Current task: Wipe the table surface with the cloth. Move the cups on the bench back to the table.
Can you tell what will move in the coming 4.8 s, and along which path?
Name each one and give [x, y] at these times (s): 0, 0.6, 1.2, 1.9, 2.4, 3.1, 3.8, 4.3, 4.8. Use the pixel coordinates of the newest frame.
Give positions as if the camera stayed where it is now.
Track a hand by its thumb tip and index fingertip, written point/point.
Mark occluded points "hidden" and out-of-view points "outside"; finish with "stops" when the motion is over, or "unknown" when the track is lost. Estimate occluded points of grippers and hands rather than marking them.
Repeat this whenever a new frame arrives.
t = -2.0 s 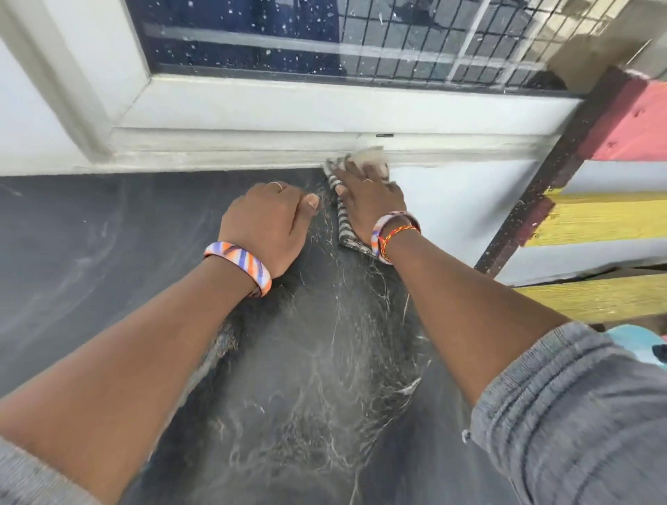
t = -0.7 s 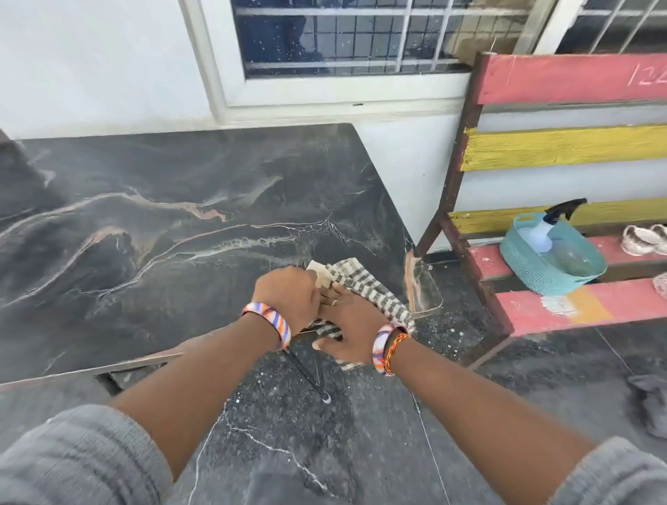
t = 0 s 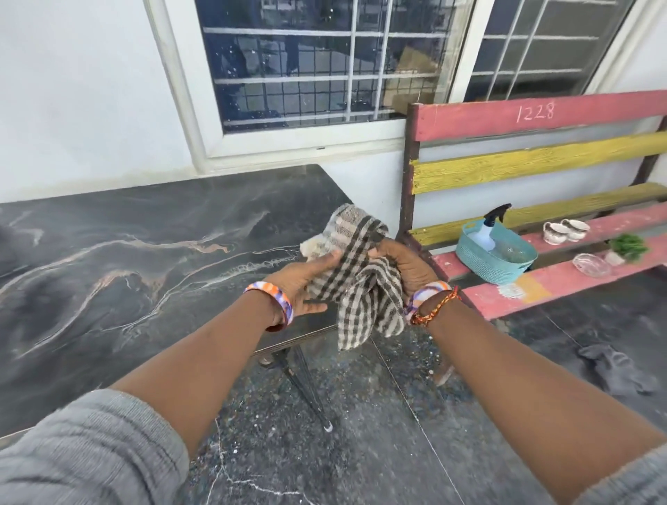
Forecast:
checkered cloth: [356, 274] [390, 273] [507, 254] [535, 237] [507, 251] [498, 269] [508, 263] stops
left hand: [349, 254]/[343, 270] [383, 232]/[358, 235] [502, 224]/[470, 212] [531, 233]/[516, 234] [500, 247]/[487, 245] [483, 281]/[483, 288] [597, 255]/[587, 259] [592, 226]/[582, 227] [572, 224]/[567, 223]
right hand: [362, 252]/[348, 244] [400, 263]/[400, 250] [524, 232]/[518, 236] [556, 227]/[555, 225] [515, 246]/[520, 238] [513, 266]/[507, 272] [624, 258]/[617, 257] [645, 239]/[628, 244] [584, 219]/[562, 214]

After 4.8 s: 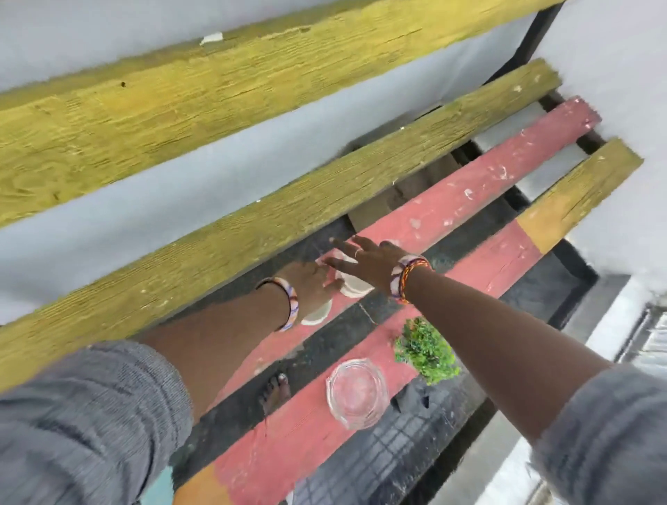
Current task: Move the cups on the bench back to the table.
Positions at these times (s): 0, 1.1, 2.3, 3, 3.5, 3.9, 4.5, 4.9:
white patterned cup: [316, 309] [287, 286] hidden hidden hidden hidden hidden hidden
white patterned cup: [354, 282] [329, 269] hidden hidden hidden hidden hidden hidden
left hand: [333, 292]/[337, 266] [298, 300]/[273, 265] unknown
right hand: [364, 268]/[324, 251] [317, 284]/[346, 246] unknown

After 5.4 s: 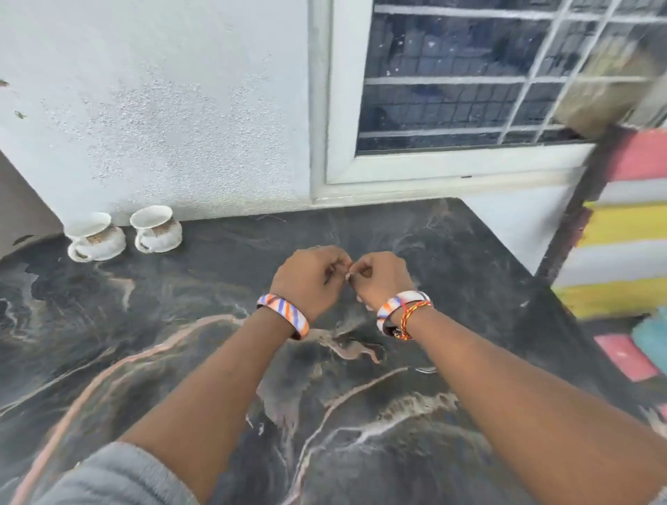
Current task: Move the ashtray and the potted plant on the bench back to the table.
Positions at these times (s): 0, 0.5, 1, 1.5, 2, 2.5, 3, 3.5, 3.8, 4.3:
left hand: [339, 271]/[349, 266] outside outside outside outside outside outside outside outside outside
right hand: [352, 276]/[344, 282] outside outside outside outside outside outside outside outside outside

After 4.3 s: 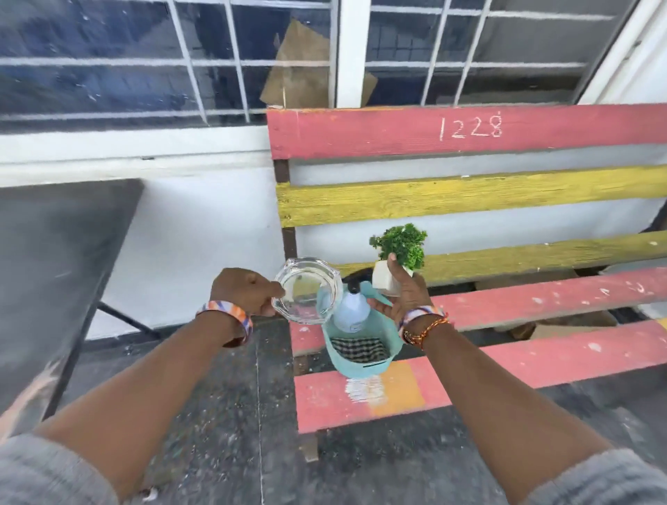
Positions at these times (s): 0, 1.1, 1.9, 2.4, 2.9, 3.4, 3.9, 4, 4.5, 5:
clear glass ashtray: [307, 291] outside outside outside outside outside outside outside stops
small green plant in white pot: [397, 256] [67, 187] [11, 184] [2, 183] outside [13, 173] [27, 170] stops
left hand: [282, 291]/[276, 298] outside outside unknown
right hand: [387, 260]/[402, 273] [57, 194]/[86, 197] [2, 200]/[49, 191] outside/[44, 191] outside/[39, 173] [8, 195]/[60, 178] [28, 197]/[71, 179] [28, 203]/[76, 183] outside outside

